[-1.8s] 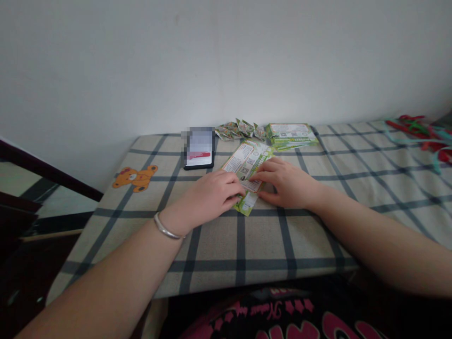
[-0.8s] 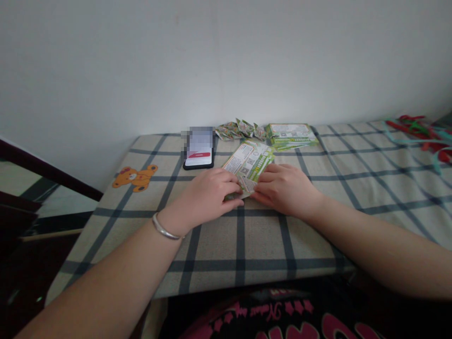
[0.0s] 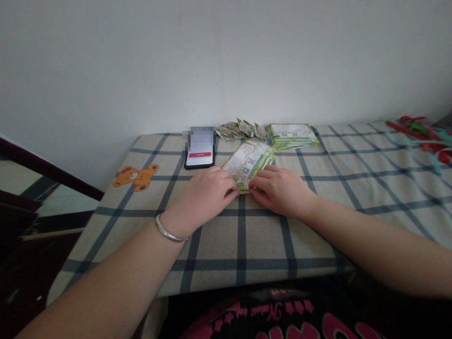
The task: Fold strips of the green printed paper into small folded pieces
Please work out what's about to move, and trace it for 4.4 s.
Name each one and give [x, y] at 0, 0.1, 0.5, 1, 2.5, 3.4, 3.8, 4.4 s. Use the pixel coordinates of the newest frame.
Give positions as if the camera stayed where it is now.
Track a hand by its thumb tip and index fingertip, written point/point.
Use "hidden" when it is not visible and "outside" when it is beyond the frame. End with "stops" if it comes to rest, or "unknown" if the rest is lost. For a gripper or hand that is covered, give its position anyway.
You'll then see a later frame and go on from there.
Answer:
left hand: [238, 192]/[232, 194] [238, 192]/[233, 193] [237, 190]/[234, 192] [237, 188]/[232, 189] [240, 192]/[242, 193] stops
right hand: [252, 191]/[253, 191] [251, 191]/[252, 191] [250, 188]/[254, 190] [252, 185]/[256, 187] [252, 183]/[254, 184] [263, 185]/[261, 186] [266, 178]/[265, 181] [261, 187]/[252, 190]

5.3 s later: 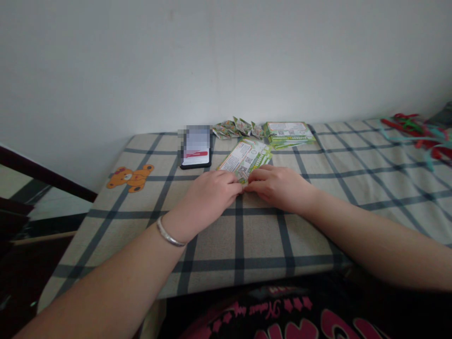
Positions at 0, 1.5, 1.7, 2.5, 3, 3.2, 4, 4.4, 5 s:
left hand: [237, 193]/[237, 195] [225, 195]/[233, 201] [225, 195]/[231, 202] [231, 192]/[234, 191] [236, 194]/[242, 177] [236, 196]/[243, 176] [235, 188]/[241, 176] [236, 187]/[235, 184] [238, 185]/[239, 181]
right hand: [254, 190]/[249, 192] [274, 178]/[265, 181] [278, 177]/[268, 181] [261, 182]/[255, 175] [257, 188]/[253, 183] [256, 190]/[250, 185] [256, 184]/[253, 185] [254, 181]/[250, 182] [257, 176]/[257, 178]

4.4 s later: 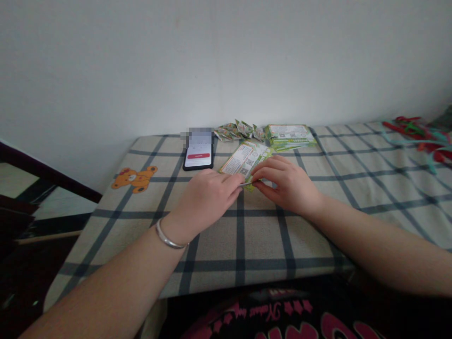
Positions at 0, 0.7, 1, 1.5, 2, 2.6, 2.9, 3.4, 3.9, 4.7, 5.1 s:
left hand: [238, 189]/[236, 186] [240, 187]/[241, 182] [243, 188]/[242, 184] [242, 188]/[244, 187] [242, 187]/[242, 187] [243, 188]/[241, 190] [243, 190]/[240, 190] [244, 190]/[243, 188] [242, 190]/[243, 188] [245, 186]/[246, 187] [244, 184]/[246, 185]

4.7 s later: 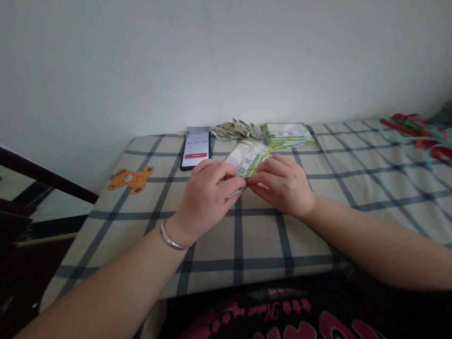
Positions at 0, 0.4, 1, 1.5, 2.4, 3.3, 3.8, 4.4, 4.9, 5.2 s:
green printed paper strip: [245, 185] [245, 183] [243, 179] [244, 180] [240, 183] [243, 167] [243, 167] [239, 176] stops
left hand: [241, 186]/[242, 187] [240, 184]/[242, 184] [239, 182]/[240, 183] [240, 184]/[241, 184] [240, 184]/[235, 186] [228, 176]/[226, 181] [227, 177]/[225, 181] [233, 185]/[230, 187] [236, 178]/[233, 189] [235, 181]/[238, 184]
right hand: [249, 183]/[250, 184] [252, 182]/[254, 183] [250, 182]/[252, 183] [249, 179]/[253, 180] [247, 183]/[244, 180] [260, 162]/[262, 166] [260, 165]/[262, 163] [245, 186]/[236, 176] [241, 193]/[236, 183] [245, 186]/[240, 181]

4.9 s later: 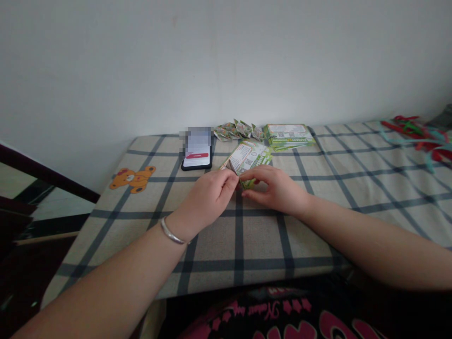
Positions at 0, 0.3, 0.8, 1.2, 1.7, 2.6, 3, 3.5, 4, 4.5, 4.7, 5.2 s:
green printed paper strip: [240, 177] [241, 175] [244, 173] [243, 177] [245, 175] [247, 176] [246, 176] [241, 180] [244, 182] stops
left hand: [238, 178]/[235, 189] [237, 181]/[240, 185] [229, 174]/[230, 170] [238, 182]/[239, 179] [237, 182]/[239, 175] [234, 185]/[245, 179] [236, 181]/[240, 181] [241, 182]/[241, 183] [241, 186]/[244, 192] [242, 186]/[243, 185] stops
right hand: [243, 193]/[238, 183] [247, 186]/[242, 181] [253, 177]/[250, 178] [251, 178]/[248, 179] [253, 176]/[252, 169] [255, 174]/[254, 177] [255, 175]/[255, 176] [251, 183]/[247, 179] [250, 183]/[251, 184] stops

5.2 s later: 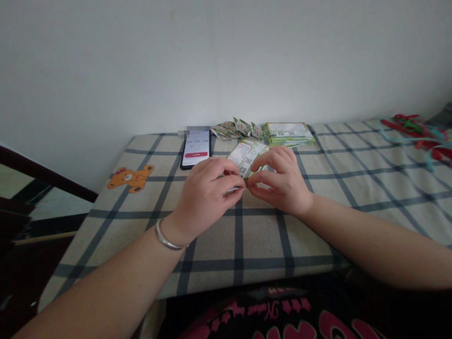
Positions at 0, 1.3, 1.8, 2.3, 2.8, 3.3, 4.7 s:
green printed paper strip: [245, 184] [243, 179] [243, 183] [242, 182] [242, 173] [242, 169] [245, 181]
left hand: [242, 184]/[243, 186] [241, 185]/[241, 177] [242, 187]/[239, 183] [239, 186]/[236, 185] [235, 178]/[228, 183] [227, 176]/[232, 172] [238, 182]/[240, 181]
right hand: [249, 181]/[251, 184] [251, 180]/[251, 181] [248, 183]/[250, 179] [250, 181]/[250, 184] [255, 169]/[257, 172] [258, 166]/[261, 169] [247, 179]/[248, 182]

